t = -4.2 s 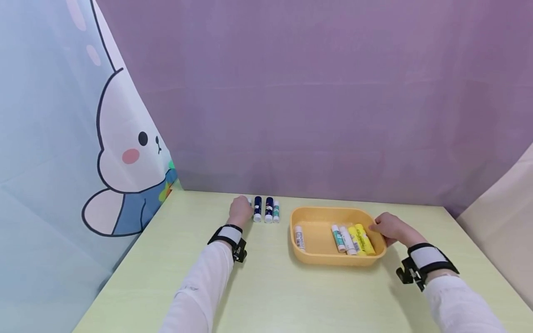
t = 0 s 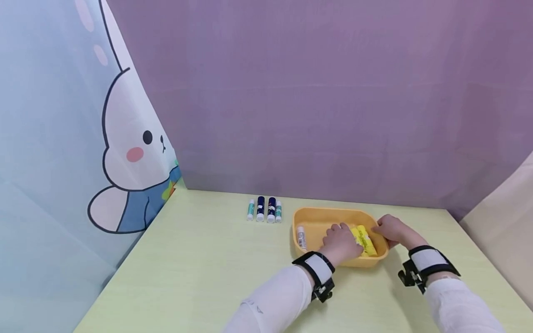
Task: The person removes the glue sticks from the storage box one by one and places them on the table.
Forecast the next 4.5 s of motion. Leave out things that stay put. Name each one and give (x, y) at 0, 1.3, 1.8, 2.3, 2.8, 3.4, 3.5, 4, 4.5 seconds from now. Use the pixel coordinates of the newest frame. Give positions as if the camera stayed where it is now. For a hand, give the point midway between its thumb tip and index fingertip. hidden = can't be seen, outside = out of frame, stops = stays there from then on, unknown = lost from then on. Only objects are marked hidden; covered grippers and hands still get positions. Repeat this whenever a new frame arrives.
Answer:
green and white glue stick: hidden hidden hidden hidden (331, 226) (317, 211) (313, 210) (272, 198) (245, 192)
left hand: (351, 237) (341, 235) (342, 239) (340, 240) (330, 230) (318, 213) (313, 209) (271, 199) (244, 191)

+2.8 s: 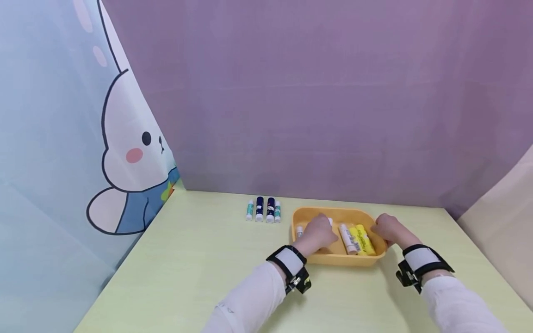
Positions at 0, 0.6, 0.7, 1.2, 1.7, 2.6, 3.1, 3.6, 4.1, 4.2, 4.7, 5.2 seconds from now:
green and white glue stick: (330, 226) (317, 211) (313, 210) (272, 199) (244, 193) (239, 205) (242, 209) (243, 209) stops
left hand: (329, 229) (317, 213) (312, 209) (270, 199) (244, 192) (238, 209) (240, 210) (240, 211) (239, 211) (240, 211) (239, 208) (261, 188)

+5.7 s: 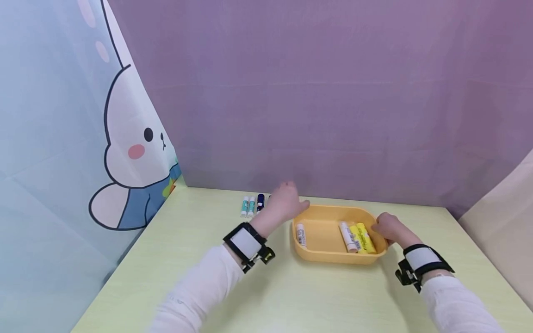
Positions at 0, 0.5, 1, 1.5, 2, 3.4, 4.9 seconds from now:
small white glue stick: (301, 236) hidden hidden hidden hidden (293, 217) (239, 193)
left hand: (300, 194) (313, 227) (311, 233) (310, 233) (311, 233) (294, 214) (239, 191)

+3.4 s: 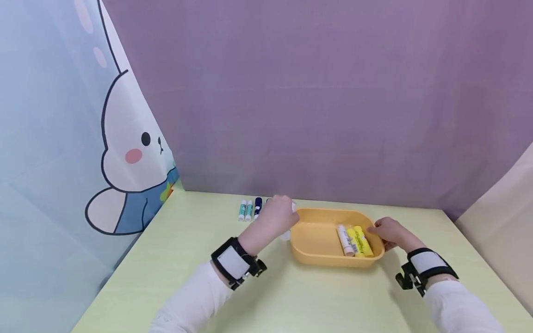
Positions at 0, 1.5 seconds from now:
small white glue stick: (290, 221) (236, 197)
left hand: (291, 217) (236, 195)

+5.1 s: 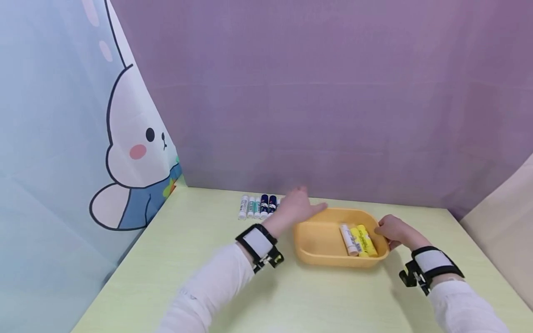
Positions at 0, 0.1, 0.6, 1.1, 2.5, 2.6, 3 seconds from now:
large white glue stick: (349, 240) (349, 240) hidden hidden (341, 224) (339, 219) (322, 205)
left hand: (315, 197) (326, 207) (353, 242) (350, 238) (343, 229) (338, 223) (322, 208)

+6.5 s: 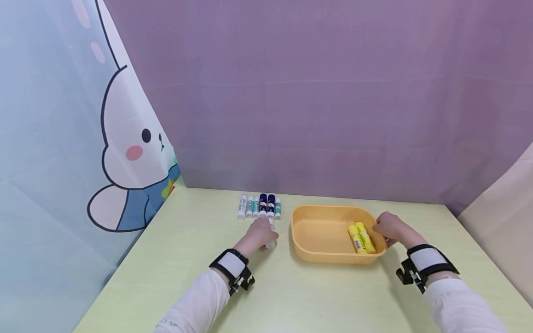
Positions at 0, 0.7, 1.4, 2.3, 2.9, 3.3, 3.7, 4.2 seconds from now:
yellow glue stick: (356, 239) (356, 239) (356, 239) (356, 239) (356, 239) (358, 250) hidden hidden
left hand: (270, 233) (271, 232) (283, 197) (342, 209) (354, 228) (354, 235) (355, 238) (358, 242)

